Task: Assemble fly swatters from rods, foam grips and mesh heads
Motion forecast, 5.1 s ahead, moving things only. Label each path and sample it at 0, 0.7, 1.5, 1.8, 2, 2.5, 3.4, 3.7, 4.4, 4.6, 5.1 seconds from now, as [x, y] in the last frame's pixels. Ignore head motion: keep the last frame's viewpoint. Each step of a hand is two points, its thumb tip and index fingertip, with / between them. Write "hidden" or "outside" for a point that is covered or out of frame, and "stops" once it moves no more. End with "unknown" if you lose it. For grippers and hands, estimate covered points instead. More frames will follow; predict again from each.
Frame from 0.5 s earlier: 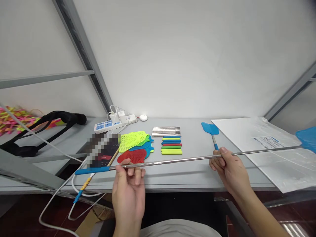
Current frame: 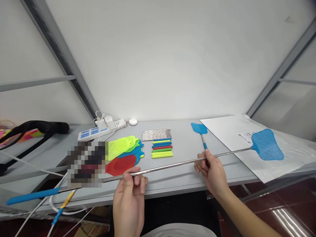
blue fly swatter: [168, 167] [178, 159] [204, 161] [196, 161] [182, 161] [190, 164] [193, 149] [190, 143] [188, 153] [188, 154] [191, 150]
left hand: [126, 172]/[136, 169] [104, 169]/[112, 167] [140, 172]/[149, 171] [115, 171]/[125, 169] [93, 172]/[104, 171] [141, 167]/[149, 167] [133, 161]/[144, 161] [153, 179]/[155, 171] [167, 172]/[177, 180] [170, 171]/[176, 176] [181, 171]/[183, 182]
right hand: [207, 150]/[206, 168] [232, 139]/[230, 155] [203, 151]/[206, 169] [218, 147]/[214, 163] [235, 142]/[224, 154] [214, 150]/[196, 142] [202, 135]/[191, 126] [201, 119]/[180, 120] [193, 132]/[177, 127] [189, 135]/[172, 133] [194, 133]/[178, 127]

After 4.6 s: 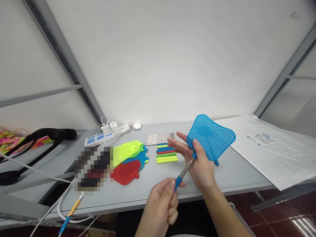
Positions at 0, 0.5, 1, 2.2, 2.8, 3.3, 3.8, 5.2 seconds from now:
blue fly swatter: [194, 159] [197, 155] [192, 142] [194, 141] [194, 141] [195, 144] stops
blue fly swatter: [216, 162] [216, 162] [210, 140] [203, 141] [203, 141] [200, 143] stops
neon yellow mesh head: [126, 151] [126, 151] [126, 151] [126, 151] [126, 151] [126, 151] [126, 151] [124, 181]
left hand: [175, 178]/[182, 183] [187, 178]/[190, 189] [197, 149]/[196, 158] [202, 155]/[202, 151] [203, 153]/[203, 150] [192, 158]/[196, 154] [128, 174]/[134, 172] unknown
right hand: [194, 140]/[177, 137] [199, 137]/[182, 131] [211, 149]/[214, 145] [206, 154]/[204, 149] [207, 154]/[203, 149] [215, 151]/[208, 147] [152, 160]/[149, 156] [140, 205]/[131, 203]

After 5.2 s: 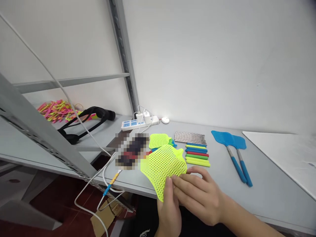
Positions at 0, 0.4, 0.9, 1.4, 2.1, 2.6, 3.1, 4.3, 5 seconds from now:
neon yellow mesh head: [164, 169] [174, 164] [191, 175] [194, 185] [194, 185] [194, 185] [194, 185] [194, 185] [191, 181]
neon yellow foam grip: [198, 163] [198, 162] [199, 161] [198, 172] [198, 164] [172, 159] [186, 172] hidden [177, 172]
telescopic metal rod: hidden hidden hidden [195, 132] [186, 131] [193, 147] [201, 166] [181, 174] [193, 153]
right hand: [184, 198]/[173, 192] [206, 166]/[204, 160] [209, 164]/[209, 164] [200, 167]/[199, 170] [188, 131]/[189, 132] [206, 149]/[200, 146] [211, 171]/[200, 173] [187, 175]/[185, 174] [195, 202]/[193, 165]

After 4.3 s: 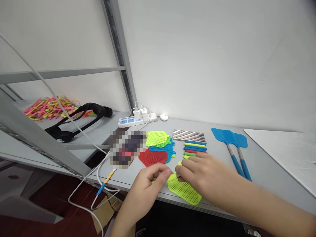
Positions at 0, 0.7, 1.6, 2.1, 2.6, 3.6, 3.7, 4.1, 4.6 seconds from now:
neon yellow mesh head: [185, 189] [188, 180] [268, 158] [272, 160] [268, 161] [270, 171] stops
neon yellow foam grip: hidden [175, 171] [187, 178] [207, 178] [208, 181] [204, 184] [204, 184] [209, 181] [213, 181]
telescopic metal rod: [176, 175] [191, 152] [214, 169] [237, 168] [239, 173] [235, 180] [234, 180] [235, 179] [236, 180]
left hand: [167, 169]/[170, 174] [179, 169]/[180, 164] [194, 176]/[193, 174] [213, 178]/[212, 182] [217, 181]/[216, 182] [214, 184]/[214, 192] [214, 184]/[214, 192] [212, 185]/[217, 180] [211, 185]/[218, 177]
right hand: [183, 175]/[182, 174] [191, 201]/[191, 164] [277, 169]/[270, 174] [267, 167]/[258, 174] [260, 168]/[255, 177] [256, 178]/[252, 185] [254, 178]/[252, 186] [254, 176]/[251, 181] [254, 175]/[255, 184]

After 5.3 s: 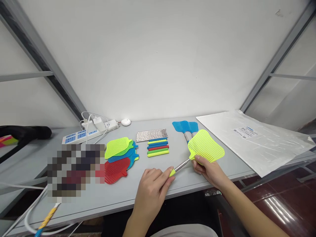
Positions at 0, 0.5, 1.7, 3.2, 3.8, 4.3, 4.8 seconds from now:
neon yellow mesh head: [205, 147] [206, 147] hidden [248, 147] [251, 138] [261, 154] hidden
neon yellow foam grip: [170, 174] [171, 176] [135, 186] [43, 209] [49, 215] [66, 200] outside
telescopic metal rod: [182, 165] [183, 165] [169, 167] [168, 172] [173, 169] [188, 177] [176, 171]
left hand: [171, 179]/[174, 168] [171, 180]/[176, 168] [135, 194]/[141, 184] [96, 186]/[109, 183] [100, 187]/[117, 184] [124, 182]/[138, 183] [75, 198]/[96, 193]

